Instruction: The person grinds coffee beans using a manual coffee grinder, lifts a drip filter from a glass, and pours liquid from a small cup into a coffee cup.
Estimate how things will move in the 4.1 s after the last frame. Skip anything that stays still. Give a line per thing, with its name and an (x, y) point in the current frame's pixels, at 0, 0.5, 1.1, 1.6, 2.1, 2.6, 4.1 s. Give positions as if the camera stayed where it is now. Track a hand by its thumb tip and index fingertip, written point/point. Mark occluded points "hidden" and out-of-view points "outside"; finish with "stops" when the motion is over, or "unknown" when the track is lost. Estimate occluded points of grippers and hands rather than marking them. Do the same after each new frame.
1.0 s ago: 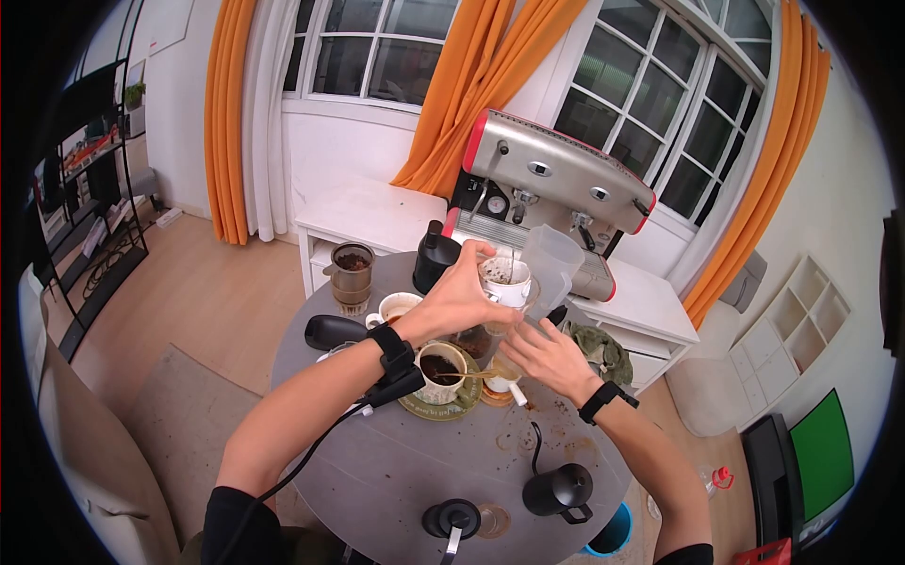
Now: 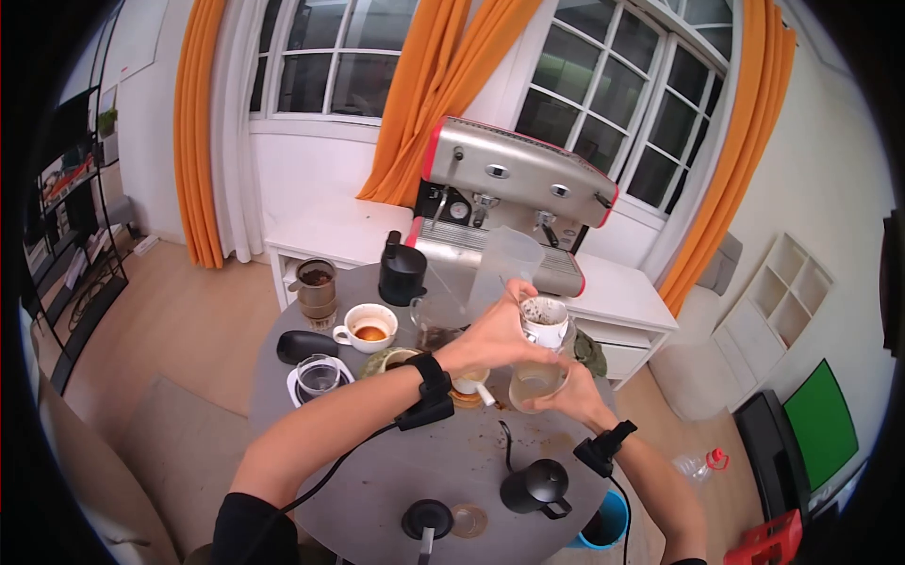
white paper drip filter: (543, 321) (598, 402) (596, 418) (587, 418) stops
clear drinking glass: (536, 383) (562, 436) (561, 442) (560, 442) (560, 442) hidden hidden
small white cup with straight handle: (468, 377) (468, 377) (468, 377) (468, 377) (468, 377) (465, 373) (420, 344)
left hand: (553, 358)/(532, 296) (597, 430)/(595, 378) (588, 451)/(596, 387) (432, 384)/(429, 354) (451, 442)/(425, 438) (454, 446)/(428, 442) (446, 435)/(423, 436)
right hand: (528, 404)/(536, 367) (563, 442)/(574, 409) (556, 456)/(572, 415) (612, 404)/(615, 386) (484, 390)/(505, 387) (470, 393)/(475, 403) (437, 371)/(449, 366)

